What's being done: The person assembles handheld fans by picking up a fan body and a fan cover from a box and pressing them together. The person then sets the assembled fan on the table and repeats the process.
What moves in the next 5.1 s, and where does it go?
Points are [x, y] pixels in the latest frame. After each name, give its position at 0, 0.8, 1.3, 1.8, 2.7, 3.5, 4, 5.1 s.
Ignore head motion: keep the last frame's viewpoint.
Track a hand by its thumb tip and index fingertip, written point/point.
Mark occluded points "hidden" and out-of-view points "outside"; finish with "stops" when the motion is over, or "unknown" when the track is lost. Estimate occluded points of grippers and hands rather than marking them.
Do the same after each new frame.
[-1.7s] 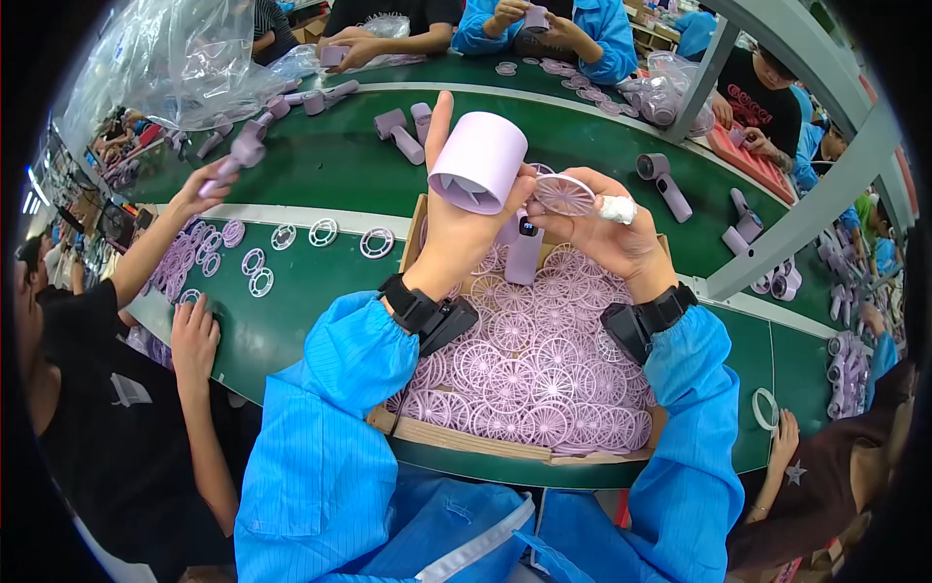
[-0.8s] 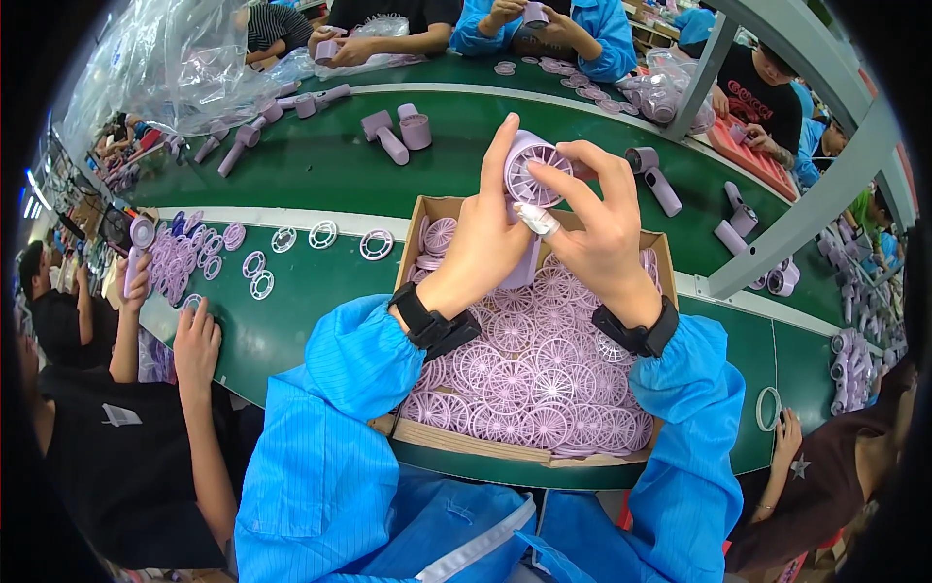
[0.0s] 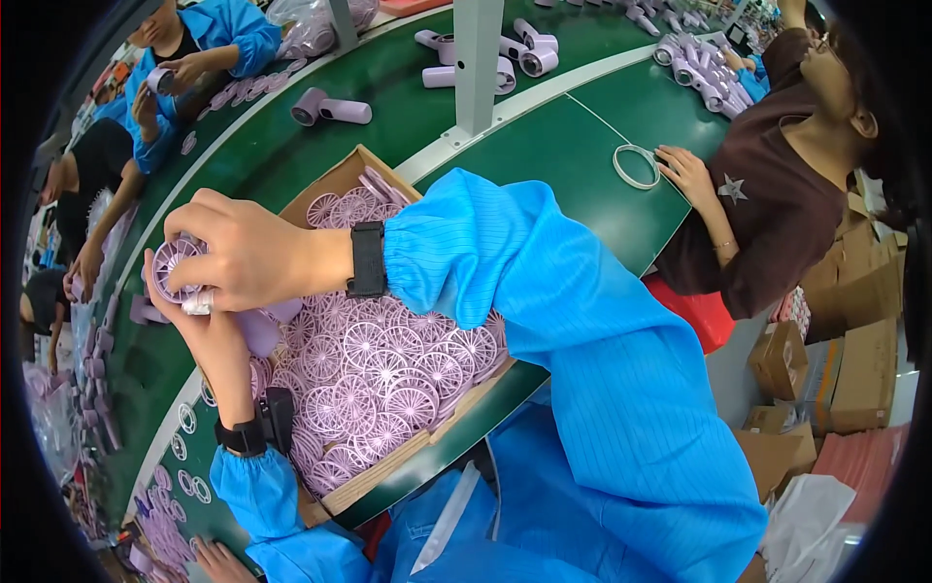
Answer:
lilac handheld fan body: [204, 289] [177, 327] [180, 323] [154, 317] [184, 308] stops
round lilac spoked fan cover: [179, 268] [181, 264] [192, 272] [140, 284] hidden hidden hidden hidden
lilac handheld fan body: [265, 169] [265, 169] [265, 169] [265, 169] [407, 99] [130, 436] [168, 430] [220, 375]
left hand: [217, 276]/[153, 252] [201, 289]/[160, 253] [206, 281]/[165, 245] [172, 273]/[149, 270] [210, 273]/[199, 251] [197, 288]/[204, 262] [248, 286]/[260, 291] [277, 311]/[243, 315]
right hand: [199, 299]/[183, 285] [193, 287]/[159, 237] [192, 270]/[166, 247] [232, 189]/[212, 191] [431, 107]/[432, 83] [194, 256]/[190, 244] [229, 245]/[219, 249] [290, 244]/[283, 234]

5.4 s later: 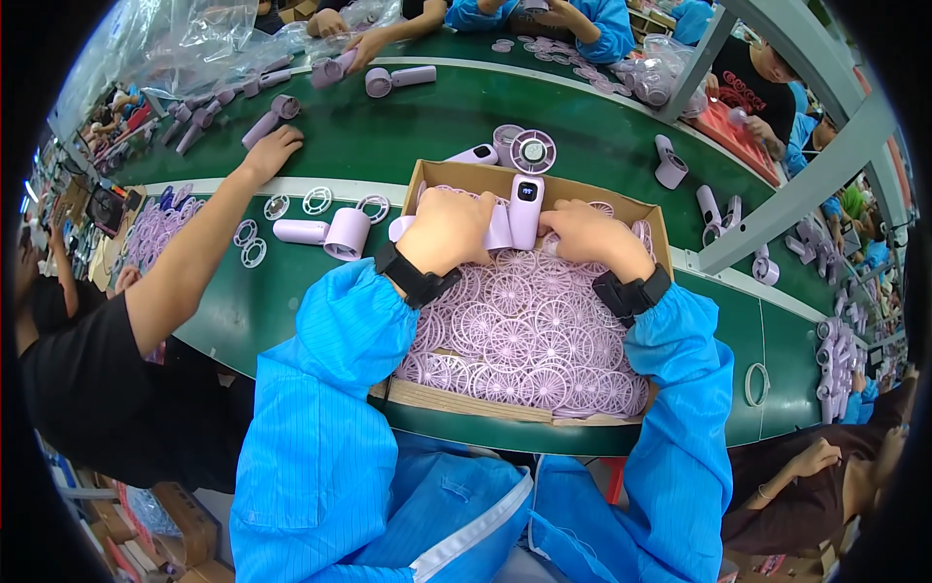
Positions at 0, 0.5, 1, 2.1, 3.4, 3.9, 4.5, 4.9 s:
lilac handheld fan body: [492, 226] [501, 153] [487, 144] [495, 155] [528, 183] [539, 183] [544, 187] [517, 177]
round lilac spoked fan cover: hidden [557, 234] [534, 157] [550, 151] [540, 151] [555, 148] [561, 165] [528, 133]
left hand: [486, 260]/[476, 209] [509, 165]/[493, 115] [522, 144]/[458, 90] [539, 173]/[466, 87] [540, 189]/[508, 108] [566, 195]/[543, 112] [571, 200]/[553, 122] [545, 171]/[522, 131]
right hand: [562, 246]/[546, 233] [565, 235]/[545, 227] [546, 170]/[546, 144] [539, 178]/[560, 133] [543, 193]/[540, 149] [562, 171]/[564, 125] [589, 156]/[562, 124] [578, 154]/[550, 135]

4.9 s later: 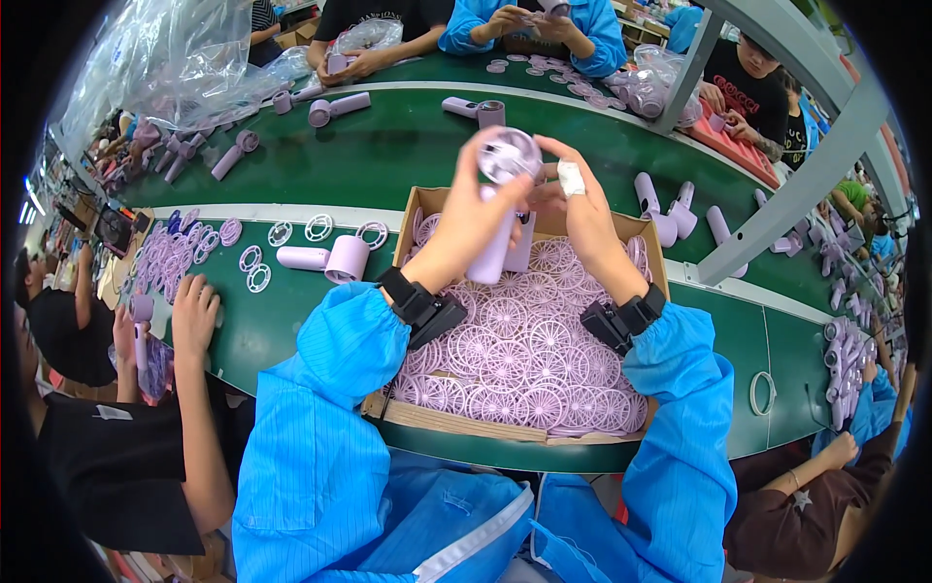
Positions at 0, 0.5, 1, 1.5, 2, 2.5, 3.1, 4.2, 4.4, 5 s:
lilac handheld fan body: [499, 197] [489, 168] [489, 168] [489, 168] [489, 168] hidden hidden hidden hidden hidden
lilac handheld fan body: [331, 259] [331, 259] [331, 259] [344, 275] [439, 162] [511, 158] [486, 163] [491, 175] [500, 180] [506, 156]
round lilac spoked fan cover: hidden hidden hidden hidden hidden hidden [526, 241] [546, 248] [524, 252] [545, 181]
left hand: [524, 189]/[504, 152] [463, 160]/[466, 127] [374, 238]/[385, 208] [321, 275]/[326, 244] [426, 182]/[392, 135] [511, 152]/[456, 103] [492, 151]/[448, 116] [494, 160]/[459, 133] [504, 165]/[474, 136] [521, 163]/[460, 103]
right hand: [555, 171]/[528, 154] [520, 224]/[521, 231] [560, 252]/[542, 238] [563, 250]/[544, 230] [561, 229]/[549, 214] [561, 194]/[556, 181] [539, 247]/[525, 231] [552, 241]/[540, 230] [536, 247]/[523, 235] [554, 183]/[551, 172]

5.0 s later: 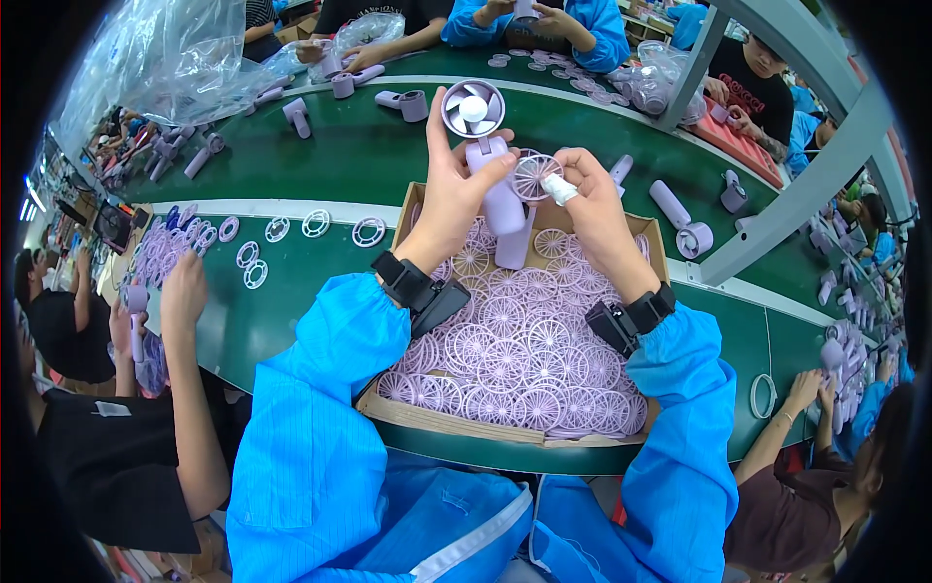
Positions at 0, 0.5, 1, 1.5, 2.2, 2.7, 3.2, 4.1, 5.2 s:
lilac handheld fan body: [485, 150] [483, 152] [479, 152] [475, 150] [489, 162] [528, 185] [528, 188] [533, 193] [479, 147]
round lilac spoked fan cover: [536, 176] [544, 167] [540, 161] [539, 161] [557, 153] [542, 154] [540, 155] [545, 155] [464, 125]
lilac handheld fan body: [683, 220] [683, 220] [683, 220] [683, 220] [683, 220] [683, 220] [683, 220] [683, 220] [595, 187]
left hand: [509, 157]/[448, 96] [526, 177]/[467, 93] [525, 173]/[461, 93] [523, 170]/[454, 91] [523, 165]/[460, 92] [538, 191]/[520, 118] [537, 192]/[522, 121] [540, 187]/[537, 131] [461, 142]/[451, 123]
right hand: [544, 178]/[542, 166] [551, 175]/[556, 155] [544, 181]/[558, 147] [542, 195]/[530, 159] [549, 189]/[546, 148] [546, 189]/[544, 149] [547, 190]/[544, 150] [545, 171]/[562, 115] [606, 198]/[604, 189]

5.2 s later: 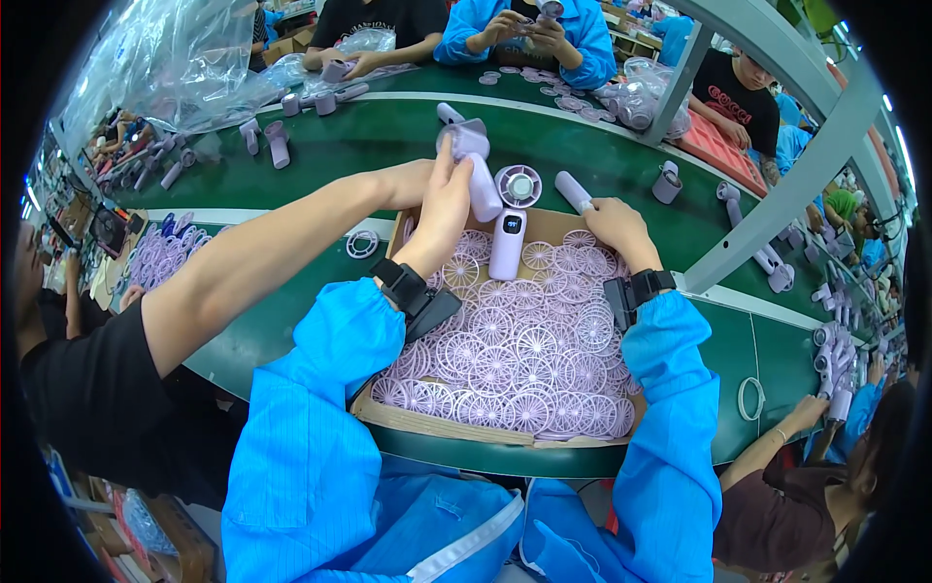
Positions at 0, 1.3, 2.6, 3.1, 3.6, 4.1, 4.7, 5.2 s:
lilac handheld fan body: [582, 201] [444, 156] [438, 154] [432, 157] [444, 159] [440, 162] [469, 164] [465, 171]
round lilac spoked fan cover: hidden hidden hidden hidden hidden [469, 299] [518, 176] [519, 176]
left hand: [455, 158]/[445, 140] [480, 165]/[460, 139] [466, 150]/[445, 140] [450, 145]/[434, 139] [457, 147]/[445, 140] [457, 148]/[436, 139] [504, 178]/[436, 111] [507, 186]/[437, 113]
right hand: [594, 212]/[592, 204] [482, 268]/[479, 269] [472, 300]/[461, 300] [478, 291]/[464, 274] [469, 330]/[456, 302] [469, 310]/[462, 298] [522, 179]/[518, 159] [518, 184]/[513, 165]

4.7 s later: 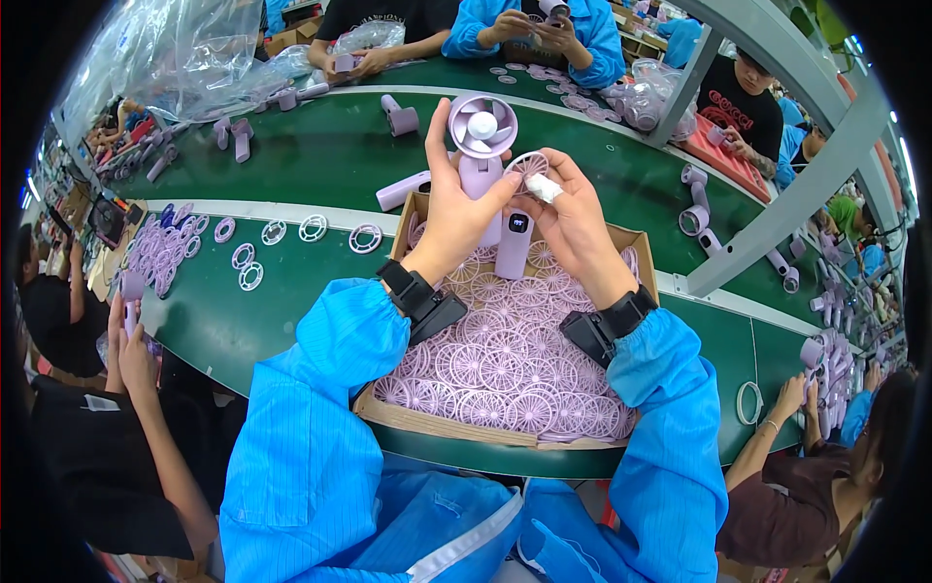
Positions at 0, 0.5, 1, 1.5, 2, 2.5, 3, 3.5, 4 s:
lilac handheld fan body: [482, 160] [478, 167] [468, 166] [484, 175] [518, 195] [518, 196] [519, 198] [523, 210] [525, 207]
round lilac spoked fan cover: [527, 172] [528, 172] [524, 178] [536, 153] [534, 168] [529, 160] [531, 162] [543, 183] [543, 175]
left hand: [513, 175]/[446, 104] [516, 182]/[447, 106] [505, 174]/[440, 106] [510, 176]/[457, 113] [527, 205]/[504, 129] [531, 203]/[509, 131] [526, 188]/[517, 133] [540, 205]/[531, 141] [541, 198]/[532, 144]
right hand: [532, 175]/[527, 155] [527, 180]/[522, 161] [546, 170]/[516, 162] [536, 179]/[526, 151] [520, 198]/[530, 159] [532, 186]/[526, 147] [538, 175]/[536, 133] [562, 166]/[542, 142] [544, 182]/[537, 143]

